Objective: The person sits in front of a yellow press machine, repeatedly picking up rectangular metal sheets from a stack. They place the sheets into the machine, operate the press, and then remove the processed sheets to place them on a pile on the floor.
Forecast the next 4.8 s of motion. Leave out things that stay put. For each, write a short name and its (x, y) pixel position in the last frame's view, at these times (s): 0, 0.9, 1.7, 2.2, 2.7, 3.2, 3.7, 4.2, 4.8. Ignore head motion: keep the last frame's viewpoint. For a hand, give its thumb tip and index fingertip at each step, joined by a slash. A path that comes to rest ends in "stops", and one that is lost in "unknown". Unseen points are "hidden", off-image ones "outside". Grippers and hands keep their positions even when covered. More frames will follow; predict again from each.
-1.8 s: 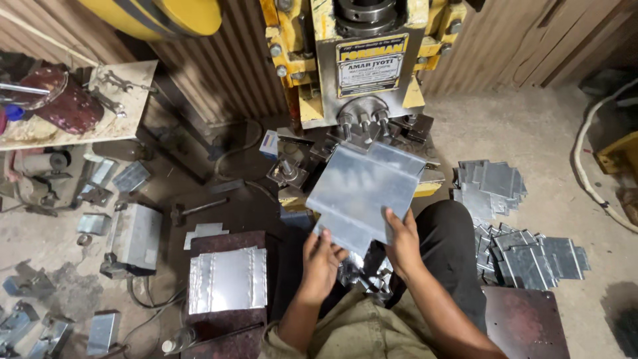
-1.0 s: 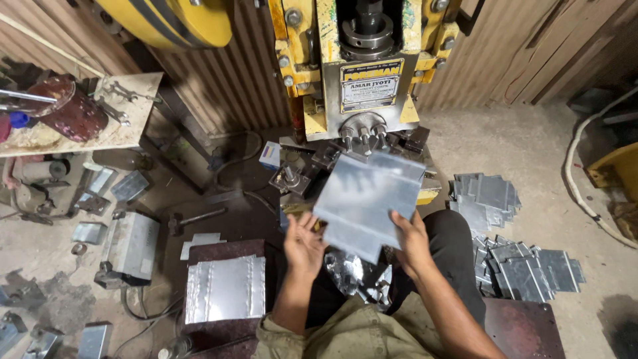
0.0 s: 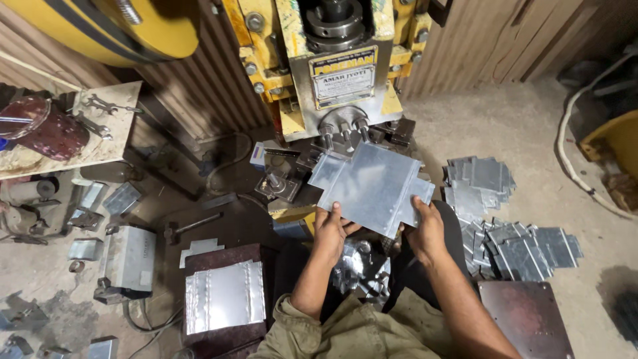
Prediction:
galvanized metal sheet: (372, 188) (374, 217) (470, 177) stops
galvanized metal sheet: (225, 296) (225, 296) (227, 282) (233, 271) (214, 252) (317, 229) (353, 212) (348, 218) (349, 201)
left hand: (337, 204)/(338, 198) (269, 235)/(267, 231) (269, 280)/(261, 261) (232, 273)/(227, 268) (153, 291)/(154, 263) (275, 265)/(274, 247) (321, 258)/(319, 236) (322, 257)/(317, 237) (291, 257)/(307, 247)
right hand: (417, 198)/(409, 194) (450, 242)/(446, 230) (486, 221)/(480, 216) (502, 227)/(496, 221) (377, 248)/(366, 246) (361, 285)/(347, 268) (391, 250)/(380, 237) (381, 237)/(386, 221) (381, 213)/(385, 200)

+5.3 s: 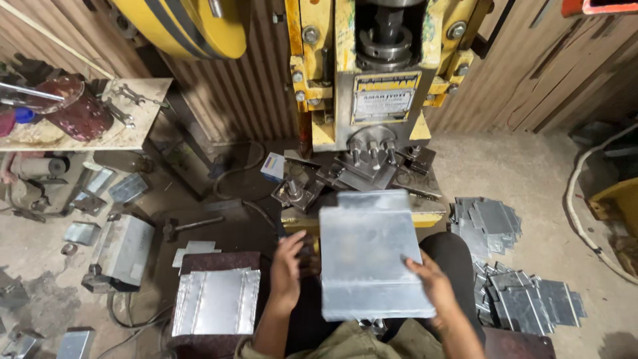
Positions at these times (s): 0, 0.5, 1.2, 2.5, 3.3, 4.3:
galvanized metal sheet: (372, 257) (393, 225) (396, 215) (373, 217) (374, 220) (388, 214)
left hand: (290, 243)/(303, 238) (349, 233)/(343, 221) (354, 218)/(356, 218) (340, 250)/(341, 235) (307, 233)/(328, 224) (353, 229)/(352, 228)
right hand: (409, 256)/(411, 248) (436, 247)/(420, 241) (431, 232)/(421, 225) (393, 228)/(396, 217) (401, 228)/(407, 218) (433, 224)/(422, 219)

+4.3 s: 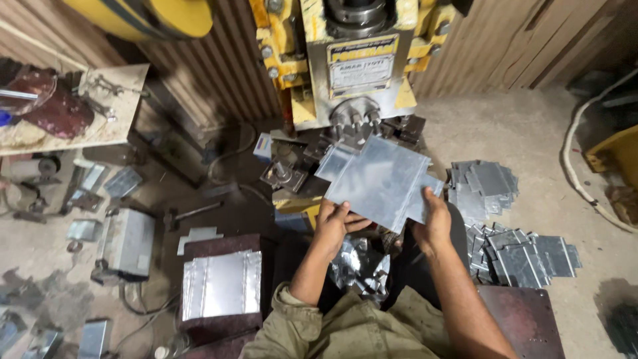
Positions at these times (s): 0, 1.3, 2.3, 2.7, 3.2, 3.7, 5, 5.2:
galvanized metal sheet: (379, 183) (504, 176) (473, 183) stops
galvanized metal sheet: (222, 284) (222, 284) (225, 281) (224, 279) (235, 280) (233, 289) (364, 218) (349, 203)
left hand: (346, 202)/(346, 201) (328, 246)/(339, 237) (270, 269)/(259, 250) (267, 265)/(262, 248) (274, 267)/(270, 255) (230, 300)/(225, 304) (324, 208)/(312, 184) (298, 214)/(293, 200)
right hand: (427, 190)/(416, 185) (531, 225)/(528, 206) (363, 249)/(356, 247) (354, 251)/(348, 250) (354, 254)/(348, 253) (346, 260)/(340, 259) (392, 254)/(395, 238) (386, 228)/(387, 216)

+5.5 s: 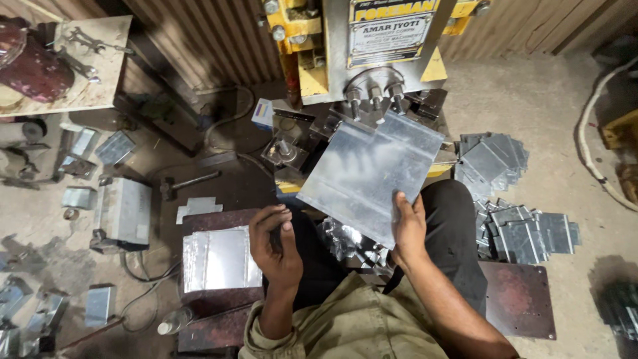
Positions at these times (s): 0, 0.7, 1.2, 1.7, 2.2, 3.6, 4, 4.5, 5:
galvanized metal sheet: (372, 177) (383, 235) (405, 186) (403, 170) (396, 174) (390, 169) (387, 175) (391, 206) (410, 173)
left hand: (286, 221)/(289, 215) (288, 203)/(297, 197) (346, 195)/(344, 180) (350, 179)/(351, 176) (357, 169)/(351, 164) (342, 210)/(343, 192) (339, 205)/(340, 188) (315, 191)/(325, 181) (344, 182)/(339, 167)
right hand: (401, 194)/(402, 181) (420, 213)/(410, 203) (445, 198)/(433, 189) (441, 179)/(436, 172) (444, 168)/(432, 164) (406, 181)/(404, 168) (404, 179)/(402, 168) (447, 177)/(428, 180) (449, 183)/(437, 173)

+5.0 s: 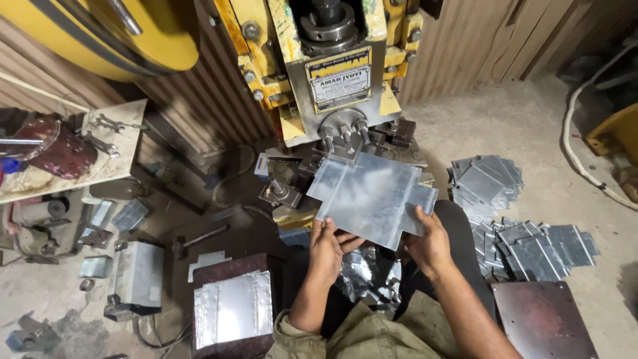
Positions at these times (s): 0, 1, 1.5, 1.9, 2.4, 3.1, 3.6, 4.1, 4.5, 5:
galvanized metal sheet: (371, 199) (374, 198) (460, 226) (528, 161) (471, 197) stops
galvanized metal sheet: (233, 308) (233, 308) (228, 318) (234, 300) (228, 316) (249, 334) (224, 272) (366, 246) (351, 212) (353, 212)
left hand: (330, 218)/(327, 207) (326, 218)/(332, 214) (281, 282)/(251, 278) (276, 295)/(263, 282) (276, 284)/(266, 269) (241, 340)/(240, 351) (213, 309)/(208, 305) (323, 231)/(317, 215) (280, 251)/(277, 234) (273, 249)/(272, 239)
right hand: (421, 207)/(412, 200) (419, 209)/(412, 205) (513, 263)/(509, 257) (534, 194)/(523, 191) (499, 235)/(491, 233) (424, 244)/(420, 243) (371, 272)/(364, 264) (393, 274)/(393, 258) (383, 221)/(383, 209) (382, 221)/(381, 210)

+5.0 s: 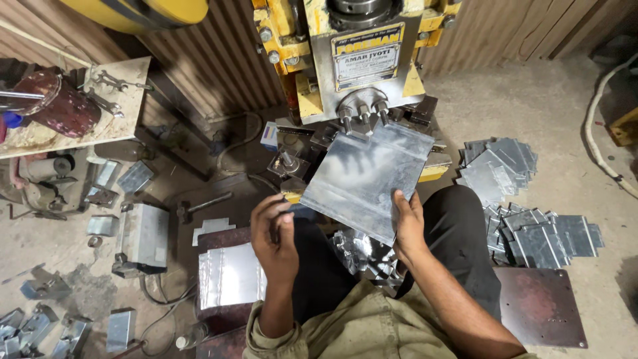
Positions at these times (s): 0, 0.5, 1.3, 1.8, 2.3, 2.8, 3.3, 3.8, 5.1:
galvanized metal sheet: (367, 182) (400, 200) (401, 170) (397, 167) (378, 187) (374, 182) (373, 177) (369, 181) hidden
left hand: (286, 215)/(285, 205) (340, 209)/(340, 199) (353, 190)/(349, 186) (348, 182)/(348, 180) (330, 211)/(333, 201) (351, 231)/(345, 213) (351, 218)/(350, 203) (310, 201)/(332, 191) unknown
right hand: (397, 193)/(396, 182) (466, 182)/(433, 182) (438, 183)/(433, 178) (433, 177)/(427, 173) (457, 162)/(419, 168) (402, 194)/(396, 187) (404, 184)/(399, 178) (408, 192)/(404, 186) unknown

